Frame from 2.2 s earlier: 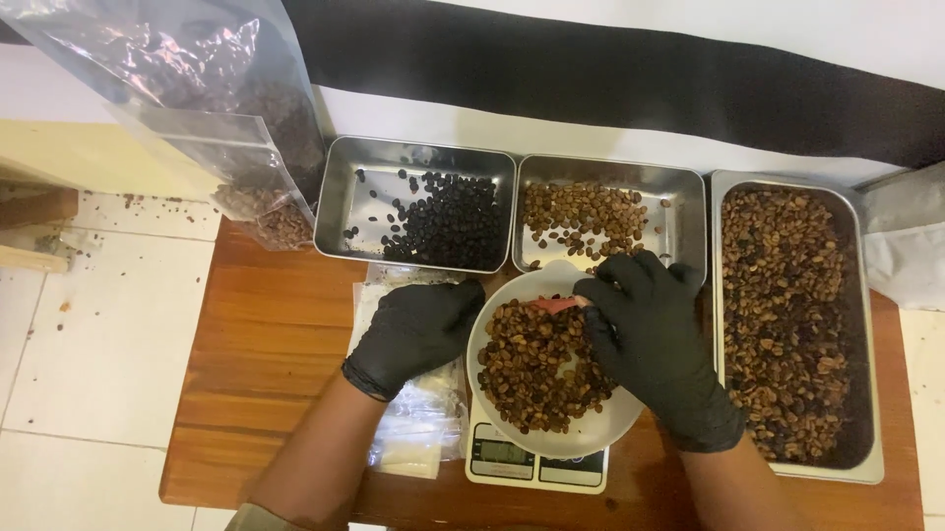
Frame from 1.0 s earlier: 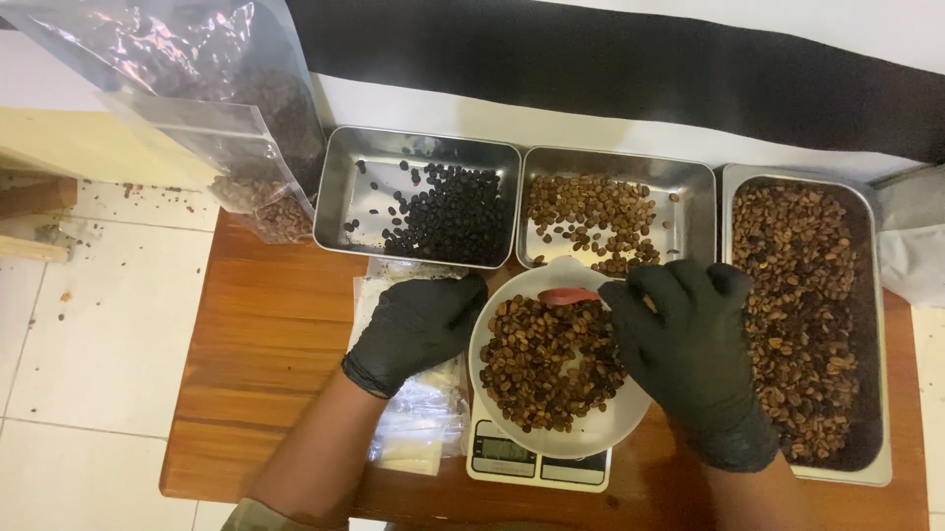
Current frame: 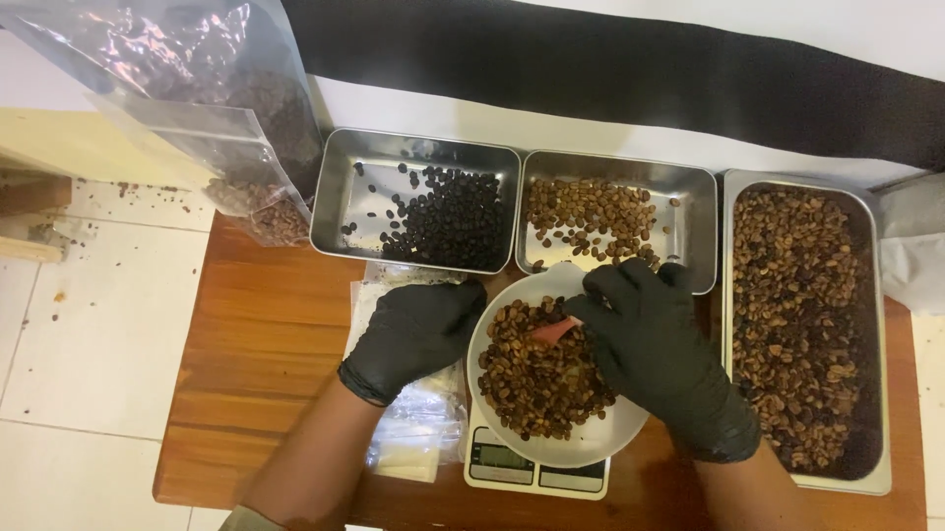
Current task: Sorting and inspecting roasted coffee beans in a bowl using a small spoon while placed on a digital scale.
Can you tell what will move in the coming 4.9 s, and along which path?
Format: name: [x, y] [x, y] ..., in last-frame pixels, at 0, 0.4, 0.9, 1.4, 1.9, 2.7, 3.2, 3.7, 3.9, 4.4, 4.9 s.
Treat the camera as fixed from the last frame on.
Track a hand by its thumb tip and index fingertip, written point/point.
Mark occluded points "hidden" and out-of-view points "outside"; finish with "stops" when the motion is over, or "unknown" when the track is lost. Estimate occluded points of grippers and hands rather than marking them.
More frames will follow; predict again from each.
small red spoon: [560, 327] [589, 330] [593, 335] [594, 339] [593, 339] [694, 231] [579, 306] [545, 307] [546, 302] [535, 326] [537, 341]
right hand: [593, 326]/[574, 309] [617, 322]/[605, 313] [620, 321]/[612, 322] [618, 325]/[612, 321] [622, 322]/[618, 326] [742, 234]/[743, 238] [636, 317]/[608, 303] [585, 308]/[567, 286] [588, 307]/[571, 285] [562, 315]/[557, 301] [552, 329]/[563, 328]

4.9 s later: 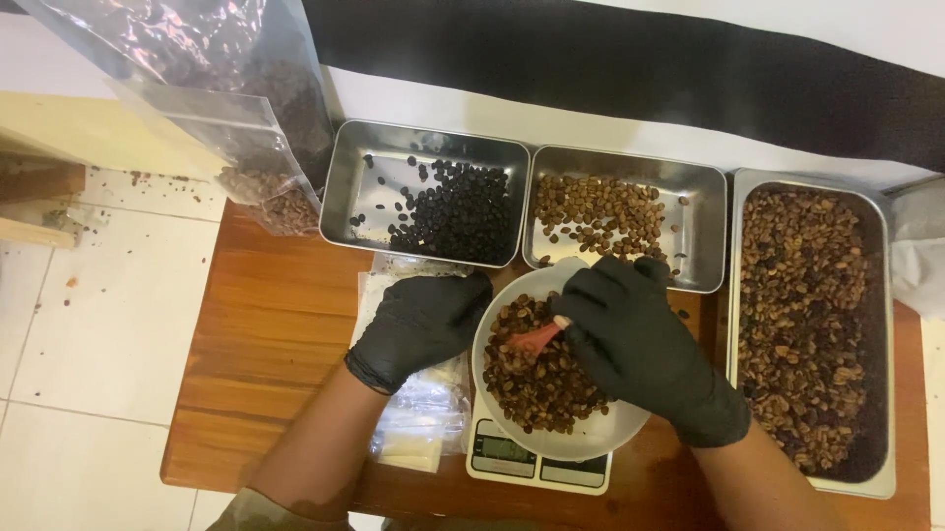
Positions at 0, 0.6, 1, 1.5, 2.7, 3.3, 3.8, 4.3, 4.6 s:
small red spoon: [542, 335] [665, 275] [700, 235] [585, 290] [584, 317] [564, 307] [555, 299] [532, 311] [542, 311]
left hand: [491, 306]/[488, 295] [492, 318]/[477, 308] [489, 317]/[475, 310] [493, 317]/[481, 304] [492, 307]/[476, 308] [488, 312]/[478, 306] [489, 312]/[471, 311] [485, 313]/[486, 294] [487, 308]/[486, 293]
right hand: [558, 323]/[568, 322] [699, 272]/[689, 275] [739, 258]/[732, 251] [647, 331]/[630, 305] [632, 343]/[618, 320] [606, 319]/[590, 290] [611, 305]/[585, 277] [565, 291]/[557, 293] [566, 295]/[563, 294]

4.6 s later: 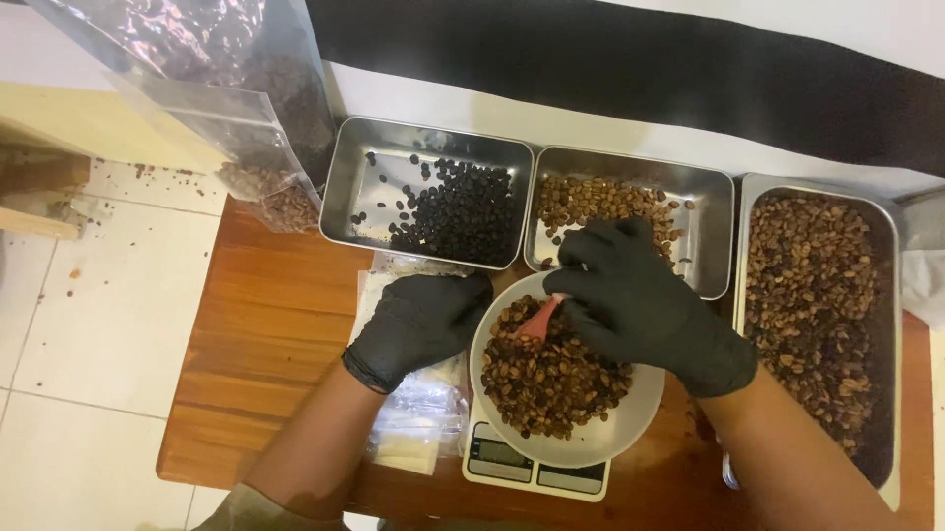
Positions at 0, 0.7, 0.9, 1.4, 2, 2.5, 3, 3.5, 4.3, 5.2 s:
small red spoon: [543, 314] [560, 315] [564, 318] [662, 204] [587, 304] [582, 308] [563, 315] [567, 299] [548, 318] [555, 321]
left hand: [488, 309]/[487, 294] [492, 311]/[487, 293] [491, 310]/[491, 291] [487, 312]/[475, 310] [488, 313]/[476, 309] [491, 309]/[473, 315] [489, 308]/[478, 305] [489, 309]/[477, 305] [490, 309]/[489, 290] [491, 308]/[489, 287]
right hand: [568, 299]/[565, 297] [579, 285]/[583, 295] [580, 282]/[595, 300] [721, 207]/[713, 203] [622, 295]/[612, 287] [609, 310]/[612, 298] [593, 304]/[596, 300] [615, 300]/[602, 283] [576, 308]/[583, 306] [587, 299]/[578, 300]

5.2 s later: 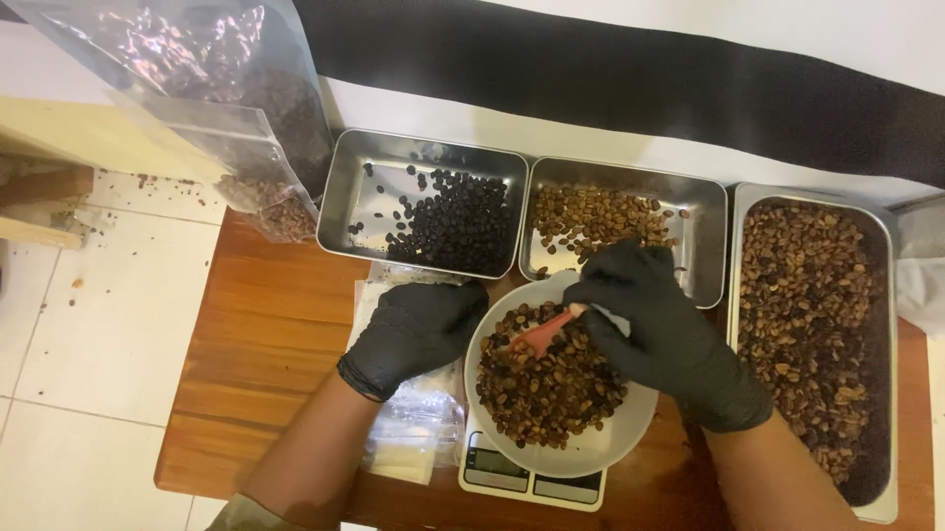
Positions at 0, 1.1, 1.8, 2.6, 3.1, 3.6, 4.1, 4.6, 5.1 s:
small red spoon: [548, 330] [559, 330] [571, 341] [606, 281] [569, 327] [551, 323] [549, 332] [550, 339] [561, 337]
left hand: [485, 317]/[484, 296] [487, 318]/[486, 299] [486, 319]/[485, 300] [485, 317]/[476, 316] [485, 317]/[474, 314] [484, 316]/[473, 313] [484, 318]/[483, 303] stops
right hand: [579, 309]/[571, 310] [598, 305]/[576, 304] [595, 310]/[588, 316] [659, 270]/[653, 270] [604, 310]/[591, 299] [591, 317]/[569, 299] [582, 316]/[564, 303] [570, 312]/[573, 312] [576, 301]/[582, 313]

